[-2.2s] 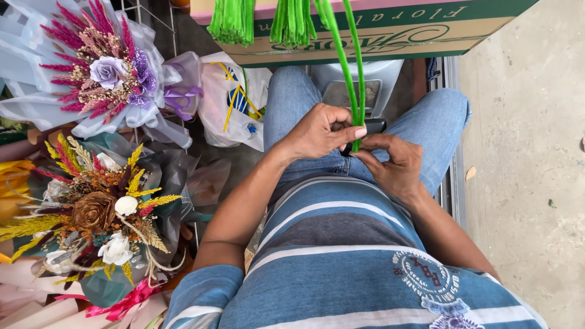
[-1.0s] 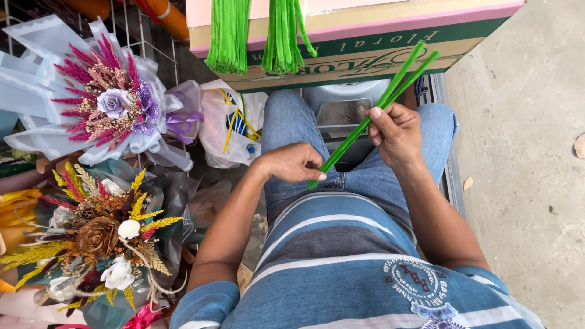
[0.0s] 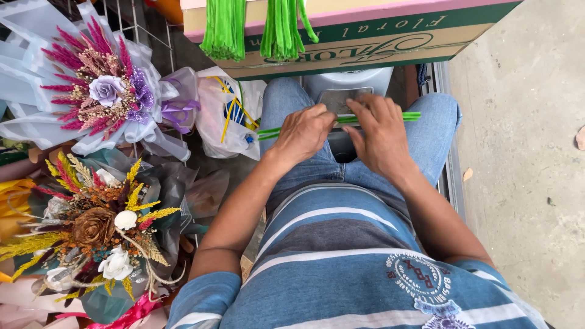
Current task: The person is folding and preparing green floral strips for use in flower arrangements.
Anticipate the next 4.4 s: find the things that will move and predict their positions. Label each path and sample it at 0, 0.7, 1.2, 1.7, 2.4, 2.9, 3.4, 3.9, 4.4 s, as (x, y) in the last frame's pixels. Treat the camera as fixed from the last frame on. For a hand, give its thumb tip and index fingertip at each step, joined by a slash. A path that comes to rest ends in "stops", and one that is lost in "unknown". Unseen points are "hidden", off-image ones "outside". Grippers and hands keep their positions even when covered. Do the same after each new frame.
pair of green pipe cleaners: (342, 121) (348, 103) (347, 100) (344, 124) (344, 120) (346, 120) (350, 113) stops
left hand: (333, 122)/(331, 127) (341, 111)/(345, 109) (340, 106)/(344, 107) (341, 103)/(344, 101) (343, 96)/(344, 94) (341, 95)/(342, 94) (347, 129)/(339, 124) (346, 131)/(345, 130) (347, 129)/(348, 127)
right hand: (344, 124)/(349, 103) (349, 102)/(341, 102) (349, 98)/(341, 99) (351, 105)/(345, 112) (344, 109)/(336, 118) (339, 114)/(335, 120) (348, 104)/(343, 105) stops

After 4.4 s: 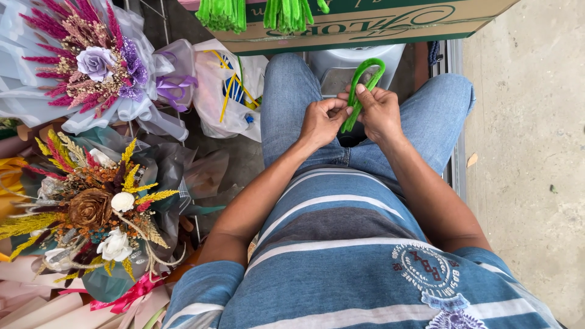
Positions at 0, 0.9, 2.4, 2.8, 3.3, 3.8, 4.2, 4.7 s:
pair of green pipe cleaners: (356, 95) (353, 96) (386, 105) (348, 107) (350, 126) (347, 128) (345, 130) (342, 124)
left hand: (352, 110)/(353, 108) (338, 102)/(337, 95) (338, 101)/(341, 102) (338, 106)/(342, 106) (349, 130)/(338, 129) (346, 142)/(332, 141) (331, 123)/(317, 132) (320, 104)/(316, 123)
right hand: (357, 82)/(347, 89) (346, 105)/(340, 113) (338, 111)/(338, 79) (347, 112)/(347, 105) (347, 131)/(363, 140) (342, 144)/(360, 153) (359, 136)/(361, 147) (363, 136)/(366, 156)

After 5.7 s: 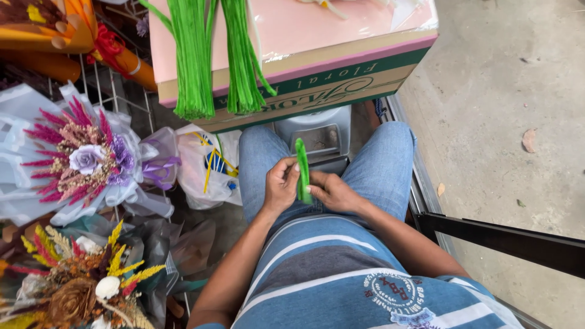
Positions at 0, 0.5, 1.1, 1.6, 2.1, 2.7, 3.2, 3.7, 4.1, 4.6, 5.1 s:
pair of green pipe cleaners: (303, 170) (309, 166) (317, 163) (303, 167) (322, 174) (320, 173) (305, 171) (315, 168) (321, 164) (318, 160) (307, 157)
left hand: (297, 164)/(302, 161) (303, 162)/(304, 162) (302, 165)/(303, 165) (301, 161)/(303, 163) (314, 179)/(316, 182) (312, 181)/(314, 181) (291, 181)/(294, 180) (309, 175)/(312, 173) (316, 170)/(318, 165) (308, 165)/(311, 164) (304, 165)/(305, 164)
right hand: (302, 186)/(298, 185) (313, 167)/(308, 157) (319, 159)/(315, 152) (312, 174)/(308, 171) (314, 167)/(308, 150) (321, 187)/(302, 165) (351, 144)/(339, 145) (342, 136)/(330, 130) (324, 157)/(324, 160) (327, 153)/(326, 163) (317, 163)/(309, 157)

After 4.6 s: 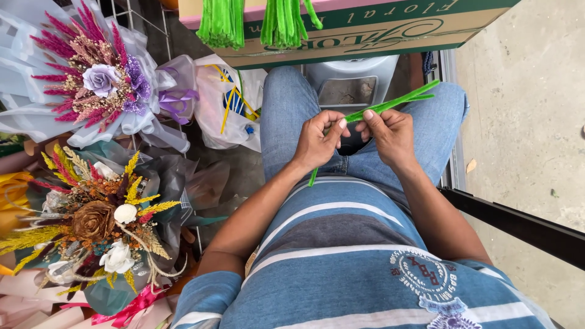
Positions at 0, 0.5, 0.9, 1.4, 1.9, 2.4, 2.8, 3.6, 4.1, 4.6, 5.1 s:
right hand: (367, 110)/(363, 122) (355, 121)/(347, 113) (348, 120)/(352, 119) (353, 117)/(356, 105) (350, 120)/(346, 117) (352, 119)/(355, 111) (352, 114)/(351, 109) (351, 123)/(351, 119) (349, 122)/(348, 114) (354, 116)/(361, 103) (356, 110)/(355, 111)

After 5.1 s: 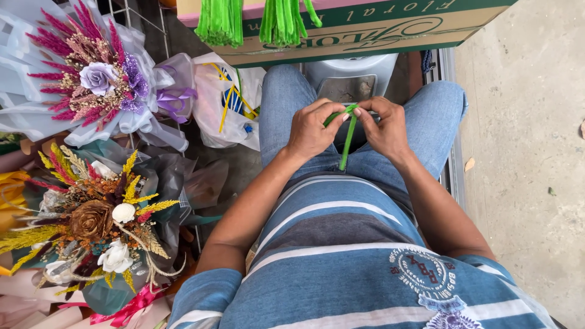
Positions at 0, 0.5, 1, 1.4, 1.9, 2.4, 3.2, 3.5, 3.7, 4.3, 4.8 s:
pair of green pipe cleaners: (351, 117) (345, 128) (346, 136) (342, 134) (347, 114) (345, 113) (343, 108) (347, 112) (344, 114) (332, 121) (334, 122)
left hand: (344, 114)/(346, 109) (348, 118)/(345, 112) (347, 118)/(345, 119) (348, 116)/(350, 116) (348, 119)/(351, 131) (344, 130)/(342, 134) (344, 113)/(348, 112) (342, 103)/(346, 100) (340, 103)/(343, 100) (334, 84)/(332, 81) (336, 83)/(336, 77)
right hand: (355, 108)/(354, 110) (353, 108)/(352, 108) (351, 105)/(351, 106) (351, 103)/(352, 103) (354, 98)/(353, 98) (358, 83)/(359, 82) (351, 98)/(350, 97) (350, 100)/(347, 99) (348, 102)/(347, 100) (340, 109)/(332, 111) (334, 107)/(325, 115)

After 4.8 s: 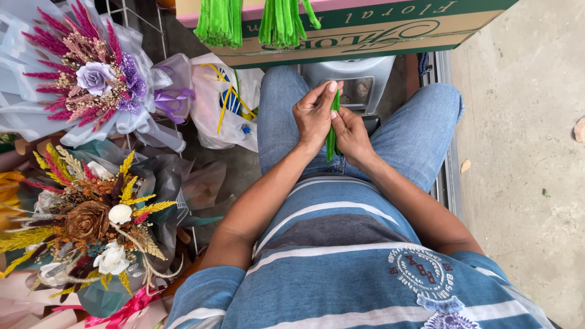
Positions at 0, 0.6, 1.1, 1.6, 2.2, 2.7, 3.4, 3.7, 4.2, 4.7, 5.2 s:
pair of green pipe cleaners: (333, 123) (334, 104) (328, 108) (328, 97) (348, 121) (364, 91) (367, 91) (363, 92) (363, 116) stops
left hand: (335, 85)/(335, 79) (334, 85)/(339, 83) (321, 84)/(329, 81) (347, 113)/(343, 108) (330, 134)/(332, 123) (341, 119)/(338, 110) (349, 126)/(347, 117) (351, 130)/(355, 130) (339, 142)/(346, 143) (333, 130)/(339, 132) (356, 122)/(363, 106)
right hand: (332, 108)/(324, 116) (337, 117)/(327, 129) (338, 124)/(330, 139) (340, 119)/(334, 129) (371, 115)/(368, 105) (354, 116)/(346, 113) (349, 111)/(341, 106) (350, 114)/(344, 114) (363, 104)/(356, 109) (379, 97)/(370, 98) (373, 102)/(362, 103)

